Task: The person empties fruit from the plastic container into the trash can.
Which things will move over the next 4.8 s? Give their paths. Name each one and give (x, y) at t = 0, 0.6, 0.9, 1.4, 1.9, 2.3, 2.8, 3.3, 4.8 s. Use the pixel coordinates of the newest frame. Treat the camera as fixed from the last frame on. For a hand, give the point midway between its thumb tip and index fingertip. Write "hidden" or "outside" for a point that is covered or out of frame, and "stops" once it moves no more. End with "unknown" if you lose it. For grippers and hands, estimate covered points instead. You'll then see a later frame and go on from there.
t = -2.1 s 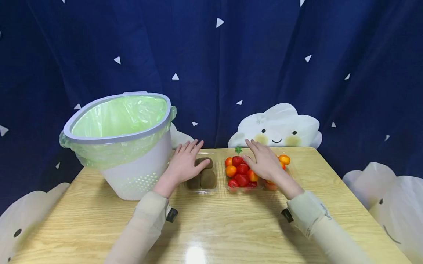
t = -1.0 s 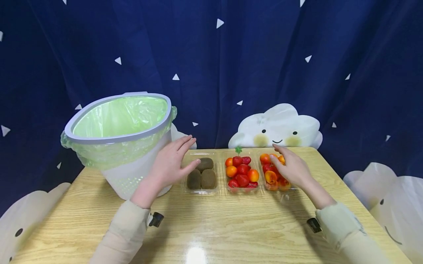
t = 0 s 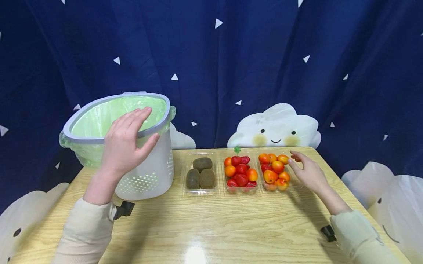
clear plastic container for yellow-orange fruit: (276, 172) (276, 172) (276, 172) (276, 172) (276, 172) (276, 172) (274, 171) (273, 170) (271, 149)
left hand: (156, 123) (109, 113) (96, 112) (90, 114) stops
right hand: (292, 155) (298, 159) (297, 163) (294, 167) (290, 175) (290, 171) (290, 171) (290, 171) (291, 147)

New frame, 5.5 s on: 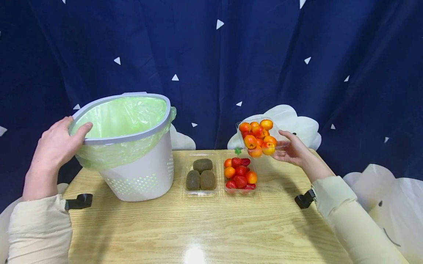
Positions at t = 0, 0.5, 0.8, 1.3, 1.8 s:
clear plastic container for yellow-orange fruit: (258, 138) (248, 131) (240, 127) (228, 120) (217, 113)
right hand: (278, 137) (267, 130) (260, 126) (247, 118) (235, 109)

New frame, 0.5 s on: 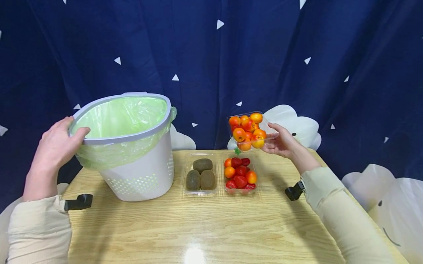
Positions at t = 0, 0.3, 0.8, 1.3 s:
clear plastic container for yellow-orange fruit: (248, 131) (240, 127) (228, 120) (217, 113)
right hand: (267, 130) (260, 126) (247, 118) (235, 109)

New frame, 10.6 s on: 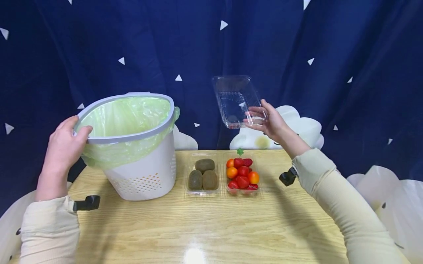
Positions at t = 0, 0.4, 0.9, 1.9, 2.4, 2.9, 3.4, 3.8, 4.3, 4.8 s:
clear plastic container for yellow-orange fruit: (239, 101) (255, 117) (270, 134) (286, 167) (290, 174) (292, 175) (294, 174) stops
right hand: (257, 105) (270, 120) (287, 138) (298, 164) (307, 170) (311, 173) (316, 175) unknown

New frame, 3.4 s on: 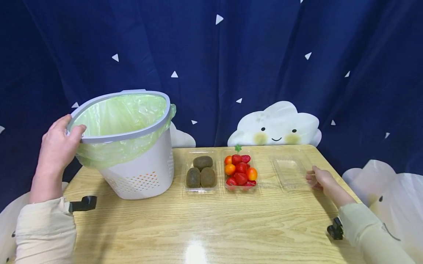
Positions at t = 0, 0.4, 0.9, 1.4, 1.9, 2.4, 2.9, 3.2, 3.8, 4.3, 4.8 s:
clear plastic container of red and orange tomatoes: (241, 172) (241, 172) (241, 172) (241, 172) (241, 172) (240, 172) (241, 172) (242, 173) (243, 168) (243, 159) (242, 148)

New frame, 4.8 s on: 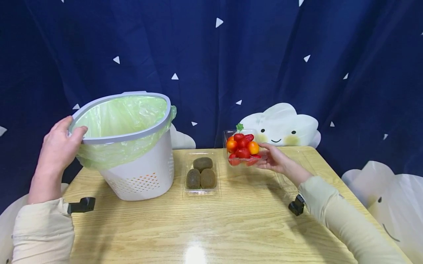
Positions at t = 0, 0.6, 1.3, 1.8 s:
clear plastic container of red and orange tomatoes: (242, 149) (234, 136) (224, 119) (210, 113)
right hand: (256, 149) (249, 136) (240, 115) (228, 107)

